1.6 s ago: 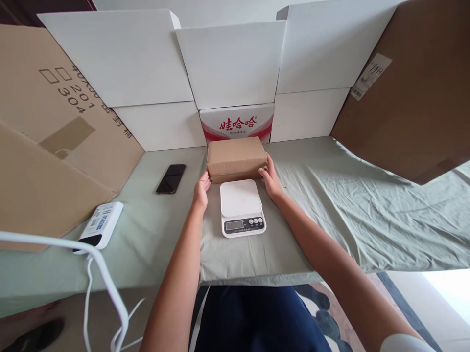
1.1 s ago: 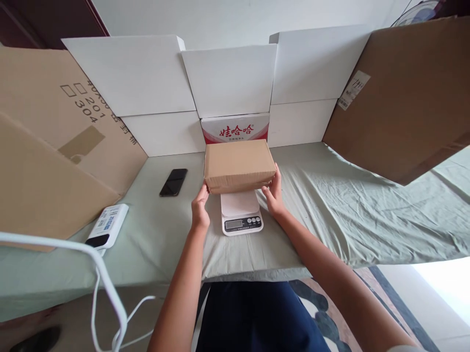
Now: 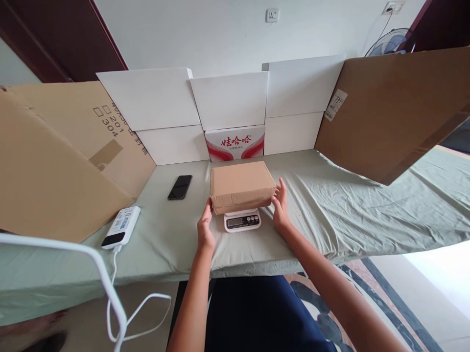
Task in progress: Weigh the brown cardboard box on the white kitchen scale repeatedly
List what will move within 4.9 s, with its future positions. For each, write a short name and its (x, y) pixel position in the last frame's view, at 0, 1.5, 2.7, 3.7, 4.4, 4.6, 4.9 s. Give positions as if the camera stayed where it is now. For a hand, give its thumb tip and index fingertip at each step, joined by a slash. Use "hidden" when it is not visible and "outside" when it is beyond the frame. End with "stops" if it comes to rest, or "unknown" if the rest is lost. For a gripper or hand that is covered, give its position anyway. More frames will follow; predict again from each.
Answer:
small brown cardboard box: (242, 187) (242, 186) (236, 169) (239, 182) stops
left hand: (208, 214)/(210, 199) (211, 212)/(212, 199) (197, 183)/(201, 176) (208, 212)/(210, 199) (198, 215)/(198, 197) (197, 214)/(198, 197) (203, 214)/(209, 202)
right hand: (272, 195)/(279, 179) (274, 193)/(269, 183) (260, 174)/(266, 162) (264, 197)/(269, 178) (279, 191)/(286, 176) (279, 190)/(281, 177) (272, 194)/(272, 179)

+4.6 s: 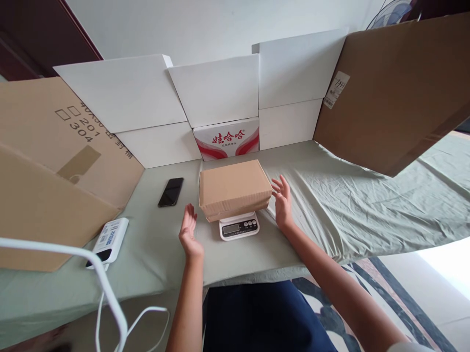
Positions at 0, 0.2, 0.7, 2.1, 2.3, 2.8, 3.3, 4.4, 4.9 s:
small brown cardboard box: (234, 190) (235, 188) (225, 168) (229, 165) (230, 164) (236, 187) (235, 188) (233, 187) (231, 166)
left hand: (189, 225)/(189, 205) (196, 223)/(202, 208) (192, 196)/(197, 183) (200, 184)/(205, 178) (196, 198)/(201, 186) (199, 228)/(204, 214) (197, 229)/(202, 211) (196, 214)/(202, 206) (199, 178)/(205, 174)
right hand: (277, 192)/(279, 176) (269, 198)/(270, 179) (254, 166)/(253, 156) (250, 167)/(251, 156) (255, 182)/(262, 161) (264, 204)/(270, 182) (267, 200)/(270, 180) (273, 189)/(263, 180) (256, 168)/(254, 159)

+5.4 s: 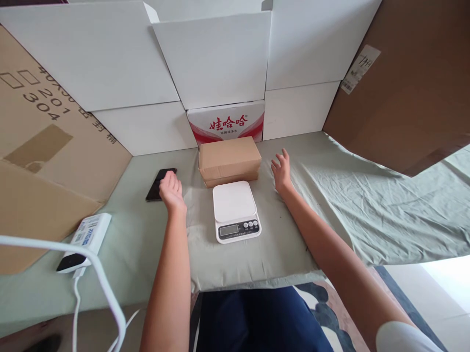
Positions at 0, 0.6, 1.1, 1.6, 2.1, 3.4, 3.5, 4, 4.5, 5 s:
small brown cardboard box: (229, 160) (229, 160) (228, 161) (236, 182) (234, 183) (230, 155) (226, 147) (226, 158) stops
left hand: (161, 179)/(170, 168) (157, 182)/(169, 167) (192, 176)/(198, 168) (191, 226)/(199, 206) (181, 223)/(186, 202) (192, 191)/(193, 173) (195, 179)/(197, 162) (183, 178)/(184, 168) (162, 182)/(165, 169) (197, 178)/(200, 168)
right hand: (278, 155)/(281, 149) (281, 156)/(278, 151) (256, 167)/(254, 153) (274, 205)/(276, 179) (279, 198)/(281, 175) (272, 173)/(273, 150) (263, 163)/(265, 140) (266, 159)/(270, 147) (281, 156)/(286, 147) (253, 166)/(253, 152)

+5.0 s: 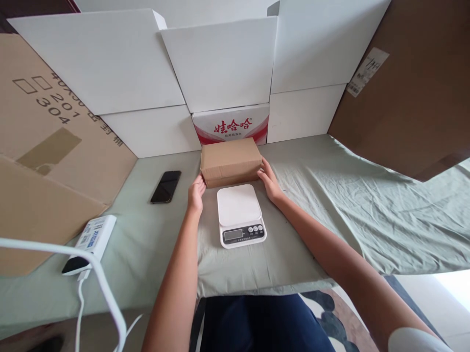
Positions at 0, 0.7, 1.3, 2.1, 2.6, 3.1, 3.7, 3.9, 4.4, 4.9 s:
small brown cardboard box: (231, 161) (240, 181) (240, 186) (240, 186) (239, 185) (231, 155) (232, 161) stops
left hand: (201, 181)/(205, 171) (200, 225)/(202, 204) (192, 229)/(193, 206) (188, 228)/(190, 205) (191, 223)/(201, 208) (196, 177)/(203, 168) (180, 180)/(190, 170) (189, 180)/(197, 170) (198, 179)/(205, 171) (192, 193)/(198, 180)
right hand: (259, 170)/(258, 156) (278, 204)/(280, 180) (293, 196)/(293, 175) (292, 196)/(288, 177) (284, 202)/(282, 177) (258, 163)/(260, 147) (269, 160)/(272, 149) (266, 162)/(266, 152) (259, 166)/(260, 154) (268, 178)/(270, 157)

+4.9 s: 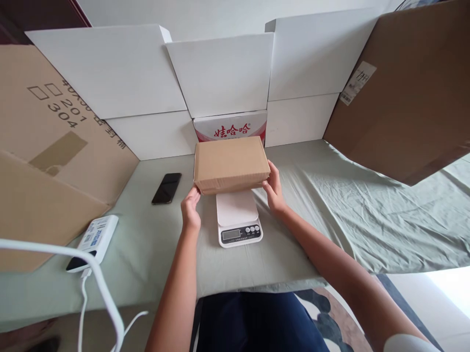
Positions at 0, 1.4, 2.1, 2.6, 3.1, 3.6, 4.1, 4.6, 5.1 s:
small brown cardboard box: (231, 164) (235, 190) (236, 184) (229, 163) (230, 165) stops
left hand: (192, 194)/(198, 182) (176, 227)/(182, 206) (189, 219)/(200, 207) (194, 178)/(200, 178) (174, 183)/(181, 171) (174, 183)/(184, 172) (179, 182)/(190, 173) (197, 180)/(204, 175) (196, 187)/(202, 178)
right hand: (263, 180)/(266, 161) (298, 185)/(296, 172) (281, 191)/(272, 175) (256, 166)/(255, 156) (274, 161)/(274, 155) (278, 161)/(275, 158) (277, 161)/(271, 159) (258, 168)/(255, 158) (263, 176)/(265, 157)

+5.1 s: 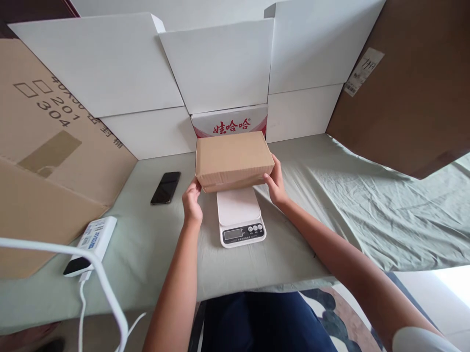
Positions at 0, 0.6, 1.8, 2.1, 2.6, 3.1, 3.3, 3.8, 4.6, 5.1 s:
small brown cardboard box: (234, 160) (237, 187) (238, 188) (238, 188) (237, 180) (227, 161) (229, 163) (229, 163) (230, 159) (237, 186)
left hand: (196, 185)/(202, 176) (191, 222)/(199, 207) (169, 226)/(175, 203) (173, 226)/(179, 203) (187, 215)/(198, 200) (195, 177)/(203, 172) (197, 177)/(204, 171) (164, 182)/(174, 169) (193, 180)/(201, 172) (192, 224)/(199, 207)
right hand: (266, 173)/(268, 153) (274, 200)/(275, 177) (302, 182)/(302, 165) (294, 186)/(288, 170) (285, 188)/(278, 165) (258, 162)/(255, 148) (257, 162)/(255, 149) (299, 153)/(299, 145) (261, 165)/(259, 148) (277, 201)/(278, 175)

